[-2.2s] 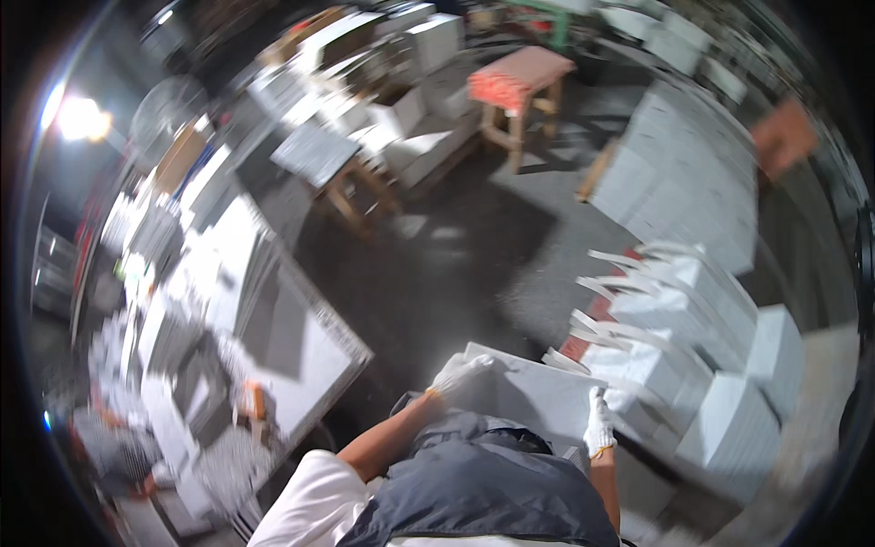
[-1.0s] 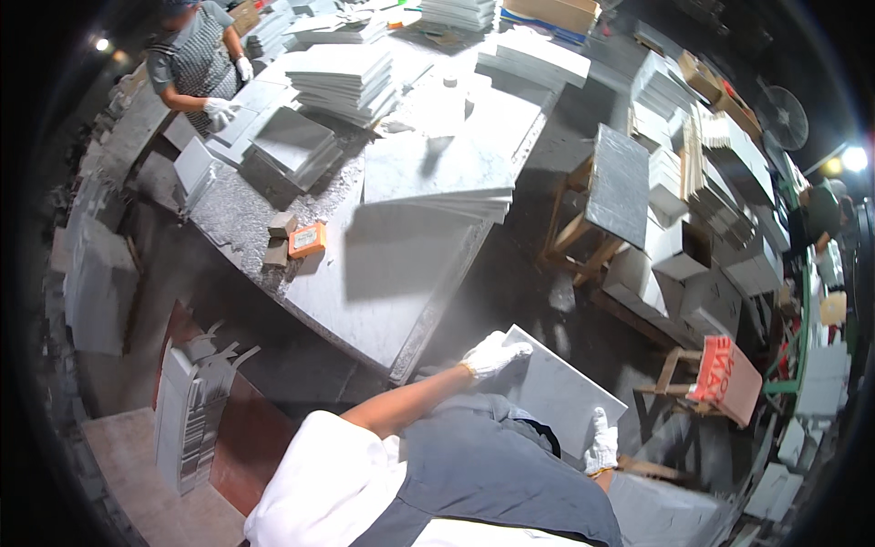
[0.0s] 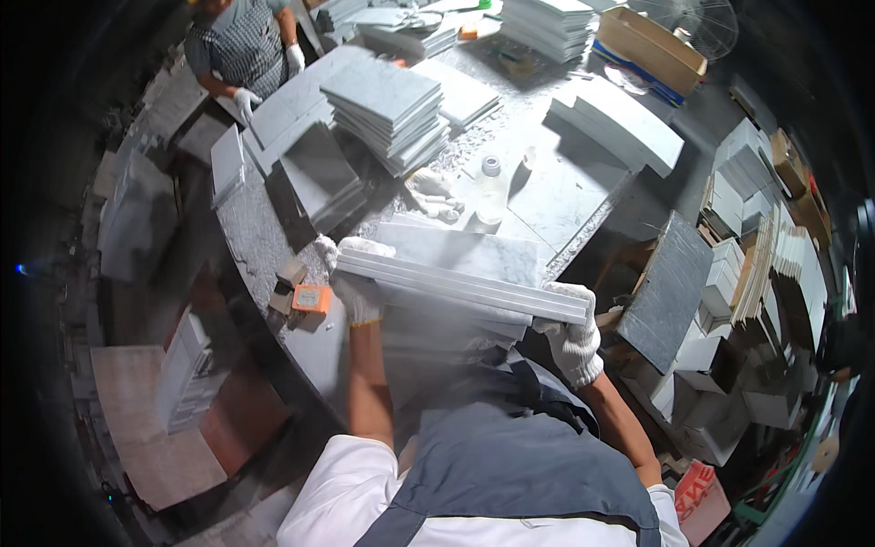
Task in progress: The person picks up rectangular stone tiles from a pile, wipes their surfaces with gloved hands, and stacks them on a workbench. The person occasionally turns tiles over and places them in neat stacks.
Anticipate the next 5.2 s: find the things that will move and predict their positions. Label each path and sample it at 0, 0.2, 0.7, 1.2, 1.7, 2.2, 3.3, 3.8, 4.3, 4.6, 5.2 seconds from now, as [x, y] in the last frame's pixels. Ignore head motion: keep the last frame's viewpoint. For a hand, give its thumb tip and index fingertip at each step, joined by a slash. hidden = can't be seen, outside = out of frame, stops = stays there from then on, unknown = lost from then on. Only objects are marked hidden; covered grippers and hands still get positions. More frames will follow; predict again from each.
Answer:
stack of white marble tiles: [458, 290] [457, 289] [456, 295] [444, 300] [450, 302] [446, 300] [435, 301] [484, 321] [600, 336] [620, 304] [604, 259]
left hand: [313, 250]/[354, 262] [322, 254]/[358, 254] [296, 248]/[340, 220] [286, 254]/[288, 228] [285, 215]/[339, 196] [333, 199]/[378, 206] [294, 237]/[329, 256] [348, 304]/[364, 287] [473, 290]/[487, 300] [531, 254]/[508, 257] [540, 259]/[516, 249]
right hand: [540, 321]/[555, 294] [539, 321]/[552, 285] [526, 313]/[536, 273] [517, 312]/[536, 260] [514, 324]/[531, 271] [511, 311]/[529, 267] [509, 304]/[508, 277] [557, 335]/[563, 310] [659, 327]/[651, 320] [670, 306]/[661, 303] [654, 251]/[652, 248]

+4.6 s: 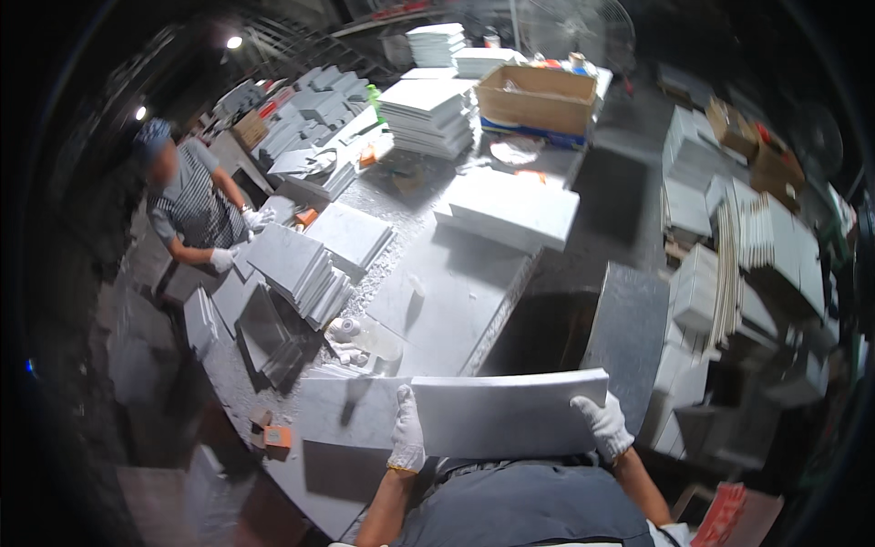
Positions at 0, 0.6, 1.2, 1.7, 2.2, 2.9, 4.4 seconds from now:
stack of white marble tiles: [506, 416] [496, 371] [512, 290] [526, 237] [503, 200] [492, 201] [492, 201]
left hand: [405, 391]/[405, 389] [434, 384]/[419, 376] [442, 302]/[440, 327] [461, 220]/[462, 249] [458, 162]/[450, 188] [559, 197]/[552, 194] [500, 232]/[500, 247]
right hand: [573, 399]/[574, 392] [554, 341]/[558, 334] [551, 252]/[552, 257] [576, 219]/[577, 236] [545, 214]/[561, 242] [577, 202]/[584, 216] [538, 189]/[535, 182]

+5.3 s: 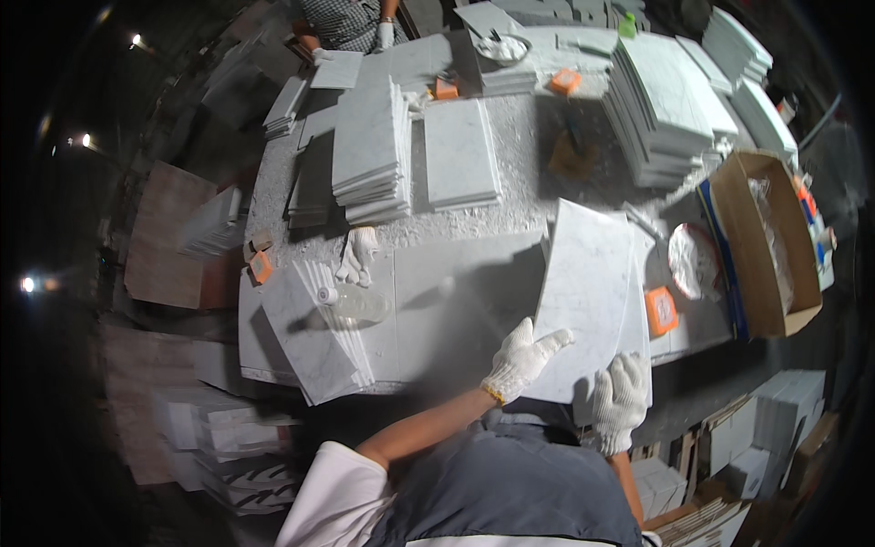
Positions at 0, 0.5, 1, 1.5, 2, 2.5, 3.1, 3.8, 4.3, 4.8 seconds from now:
white marble tile: [580, 298] [375, 197] [308, 172] [317, 173] [317, 173] hidden hidden hidden hidden hidden
left hand: [569, 336]/[519, 324] [313, 220]/[334, 220] [291, 182]/[292, 187] [291, 173]/[286, 174] [217, 232]/[226, 182] [493, 367]/[488, 346] [547, 342]/[539, 344] stops
right hand: [606, 373]/[617, 366] [612, 327]/[629, 310] [631, 336]/[643, 321] [629, 335]/[642, 323] [536, 270]/[543, 237] [552, 393]/[571, 355] [650, 393]/[659, 375] [556, 409]/[568, 375] [571, 428]/[588, 393] [585, 434]/[595, 410]

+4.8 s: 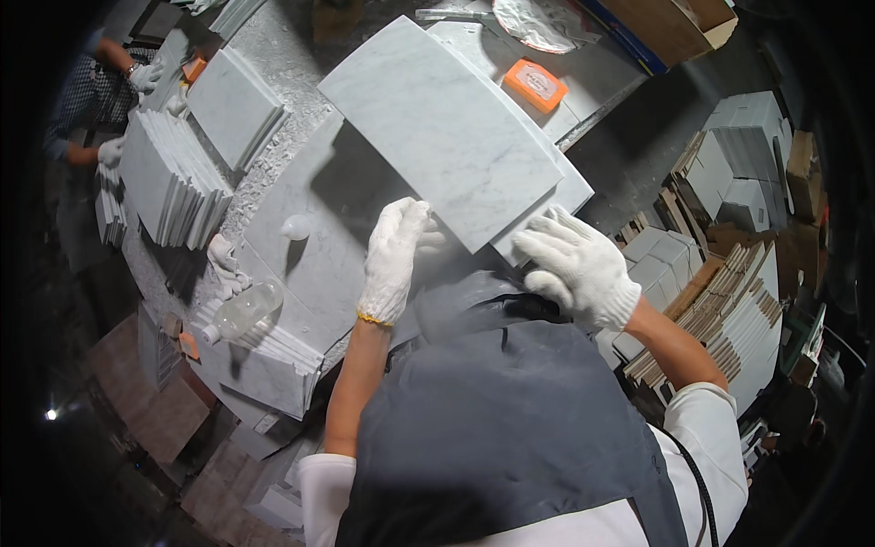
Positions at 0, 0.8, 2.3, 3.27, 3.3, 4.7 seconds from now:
white marble tile: [440, 131] [425, 132] [287, 202] [436, 235] [437, 237] [339, 221]
left hand: [417, 205]/[421, 206] [415, 189]/[408, 193] [253, 329]/[258, 299] [412, 357]/[408, 364] [413, 358]/[410, 366] [438, 386]/[418, 378]
right hand: [529, 279]/[525, 243] [503, 225]/[509, 194] [388, 200]/[365, 171] [419, 202]/[420, 178] [417, 201]/[419, 178] [299, 231]/[298, 263]

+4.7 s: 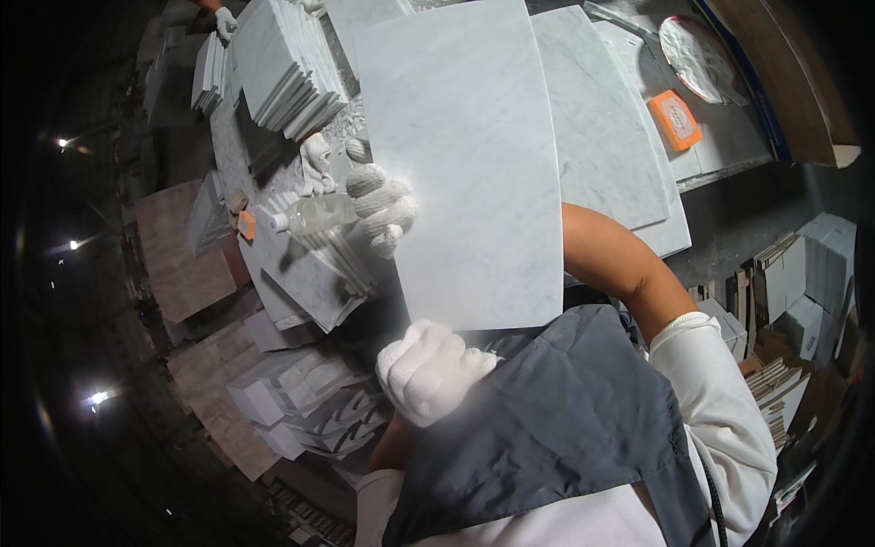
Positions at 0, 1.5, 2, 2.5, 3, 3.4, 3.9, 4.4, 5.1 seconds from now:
white marble tile: [468, 167] [191, 264] [134, 323] [140, 334] [148, 321] [154, 309] [150, 283] [174, 250] [482, 138]
left hand: [487, 358]/[476, 343] [167, 316]/[168, 294] [131, 388]/[128, 366] [132, 399]/[131, 377] [132, 378]/[133, 361] [141, 365]/[139, 344] [146, 346]/[141, 323] [160, 322]/[156, 295] [421, 122]/[432, 114]
right hand: [411, 160]/[398, 189] [453, 147]/[450, 157] [474, 132]/[461, 153] [482, 132]/[463, 151] [477, 138]/[467, 154] [468, 164]/[466, 154] [476, 151]/[473, 150] [471, 161]/[469, 152] [618, 203]/[614, 180]

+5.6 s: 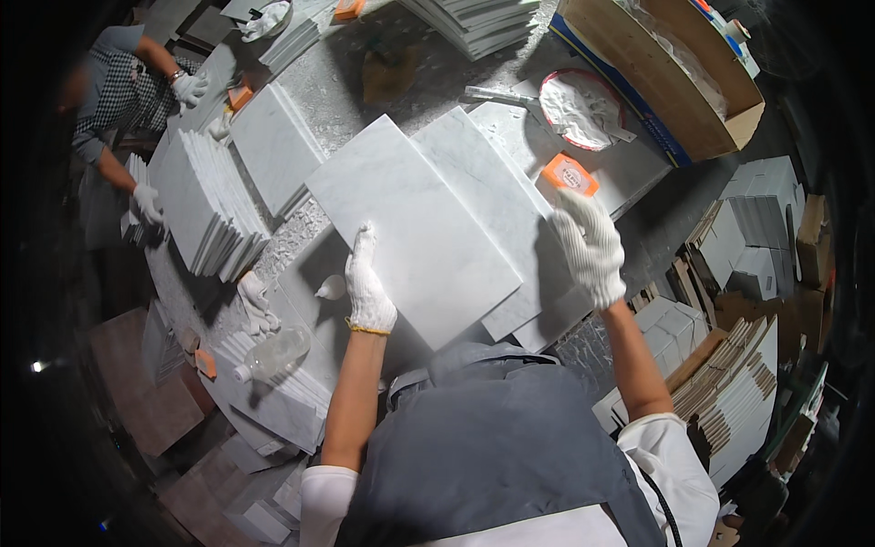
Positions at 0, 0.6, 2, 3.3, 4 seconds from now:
white marble tile: [414, 230] [413, 230] [434, 209] [429, 216] [439, 209]
left hand: [363, 231]/[371, 221] [369, 237]/[378, 230] [410, 204]/[401, 220] [407, 206]/[402, 201] [403, 209]/[403, 198]
right hand: [563, 219]/[566, 198] [503, 139]/[500, 128] [452, 281]/[446, 250] [485, 290]/[459, 262] [481, 310]/[474, 292]

